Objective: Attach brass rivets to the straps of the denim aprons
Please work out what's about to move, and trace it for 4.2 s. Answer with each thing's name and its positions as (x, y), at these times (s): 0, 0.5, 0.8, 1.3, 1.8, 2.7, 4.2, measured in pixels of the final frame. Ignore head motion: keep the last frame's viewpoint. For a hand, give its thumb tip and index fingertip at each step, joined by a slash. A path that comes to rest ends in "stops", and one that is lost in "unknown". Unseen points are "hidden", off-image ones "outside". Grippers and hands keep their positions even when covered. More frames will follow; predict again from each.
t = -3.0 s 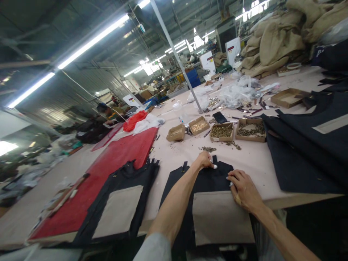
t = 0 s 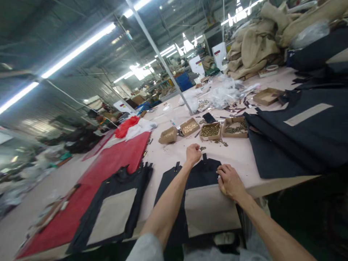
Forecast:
dark denim apron with beige pocket: (202, 201) (201, 201) (202, 203) (201, 204) (202, 205) (203, 204) (159, 236)
left hand: (199, 152)/(201, 150) (200, 160)/(203, 158) (199, 160)/(202, 157) (200, 161)/(202, 158) (201, 164)/(204, 160) (207, 167)/(204, 164) (185, 235)/(186, 223)
right hand: (222, 179)/(216, 173) (222, 180)/(216, 175) (222, 182)/(216, 176) (222, 182)/(216, 177) (222, 182)/(216, 177) (222, 182)/(217, 176) (181, 244)/(175, 227)

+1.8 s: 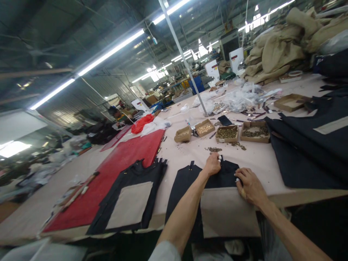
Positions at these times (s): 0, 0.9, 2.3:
dark denim apron with beige pocket: (219, 202) (220, 202) (185, 221)
left hand: (217, 162)/(221, 158) (224, 165)/(220, 162) (210, 225)/(209, 215)
right hand: (241, 182)/(235, 176) (241, 181)/(236, 175) (209, 231)/(202, 214)

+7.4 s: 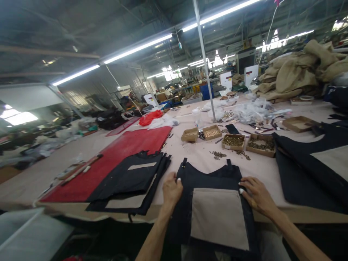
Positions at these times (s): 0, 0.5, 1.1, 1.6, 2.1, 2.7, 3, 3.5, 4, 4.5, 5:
left hand: (180, 182)/(180, 175) (219, 162)/(221, 162) (220, 162)/(223, 159) (227, 169)/(229, 167) (227, 169)/(225, 165) (232, 170)/(225, 165) (231, 170)/(224, 165) (212, 162)/(215, 160) (215, 161)/(218, 159) (216, 162)/(218, 158) (228, 169)/(231, 166)

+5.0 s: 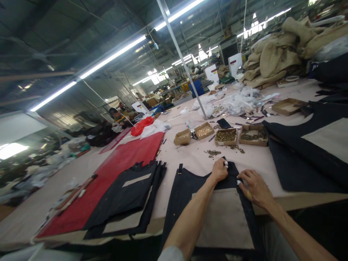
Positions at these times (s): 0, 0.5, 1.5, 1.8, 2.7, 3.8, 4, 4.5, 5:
dark denim apron with beige pocket: (213, 207) (215, 208) (215, 210) (215, 215) (166, 260) (207, 210) (207, 207) (207, 205) (208, 204)
left hand: (225, 168)/(227, 164) (226, 168)/(223, 164) (221, 164)/(218, 166) (240, 198)/(231, 190) (97, 259)/(113, 212) (210, 164)/(213, 162) (213, 162)/(216, 160) (216, 164)/(218, 160) (213, 162)/(215, 160)

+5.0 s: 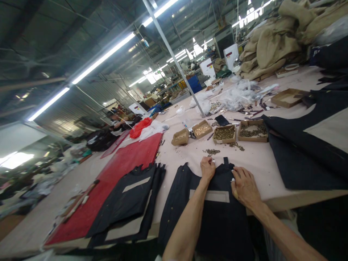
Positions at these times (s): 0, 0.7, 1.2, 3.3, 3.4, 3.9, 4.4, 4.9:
left hand: (211, 163)/(213, 160) (222, 170)/(225, 168) (224, 170)/(224, 168) (212, 160)/(214, 156) (212, 159)/(214, 155) (212, 162)/(213, 156) (224, 170)/(227, 167) (226, 170)/(224, 167)

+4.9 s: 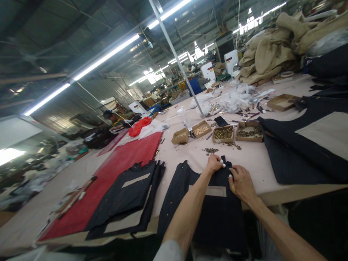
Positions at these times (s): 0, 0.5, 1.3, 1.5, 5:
dark denim apron with beige pocket: (206, 204) (206, 204) (204, 207) (197, 209) (138, 178)
dark denim apron with beige pocket: (314, 138) (314, 138) (314, 138) (314, 138) (333, 126)
left hand: (224, 167)/(222, 164) (227, 167)/(220, 162) (244, 207)/(227, 194) (227, 208)/(220, 196) (200, 178)/(197, 178)
right hand: (233, 178)/(229, 171) (233, 178)/(230, 170) (230, 180)/(231, 172) (219, 190)/(218, 177) (346, 70)/(325, 77)

